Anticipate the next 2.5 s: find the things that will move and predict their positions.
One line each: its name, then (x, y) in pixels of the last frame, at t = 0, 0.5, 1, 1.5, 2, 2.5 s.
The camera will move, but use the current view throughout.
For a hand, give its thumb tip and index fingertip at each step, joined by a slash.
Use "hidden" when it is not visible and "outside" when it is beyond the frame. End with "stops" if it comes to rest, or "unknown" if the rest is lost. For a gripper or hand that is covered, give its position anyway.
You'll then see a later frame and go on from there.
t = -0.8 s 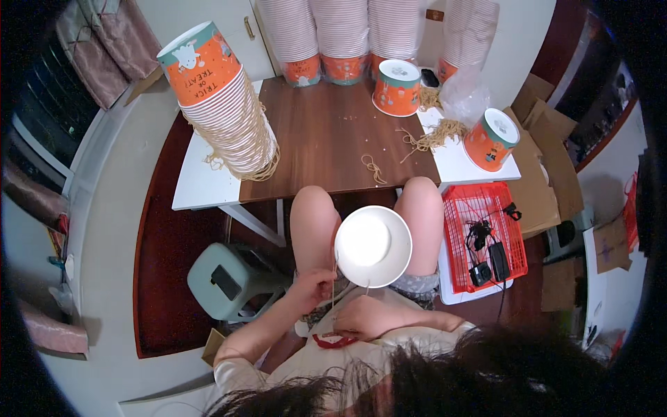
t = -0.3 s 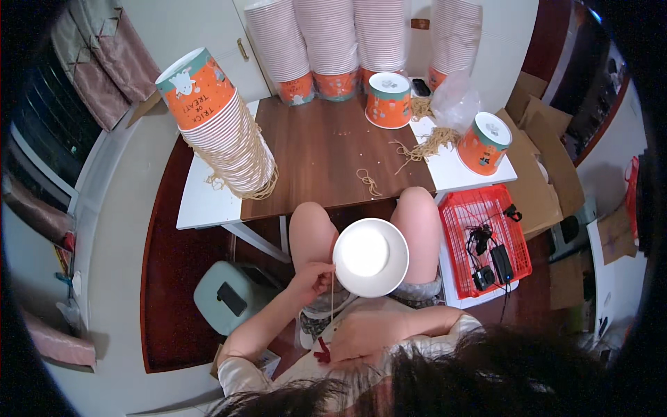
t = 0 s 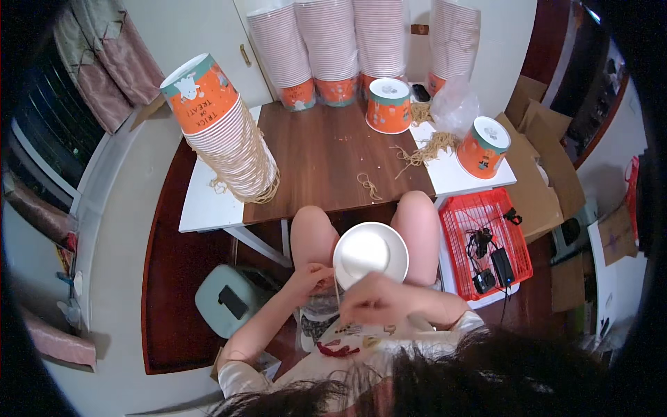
orange paper bucket with white inside: (371, 256) (371, 267) (373, 266) (358, 255) (366, 245) (358, 237)
piece of tan twine: (337, 289) (339, 253) (338, 257) (405, 251) (407, 267) (379, 266)
left hand: (332, 268)/(330, 276) (335, 269)/(331, 262) (339, 272)/(333, 267) (358, 228)/(357, 223) (393, 236)/(393, 234) (376, 271)/(374, 262)
right hand: (352, 317)/(349, 321) (349, 249)/(347, 257) (349, 246)/(341, 254) (464, 226)/(432, 233) (442, 220)/(434, 224) (410, 226)/(402, 231)

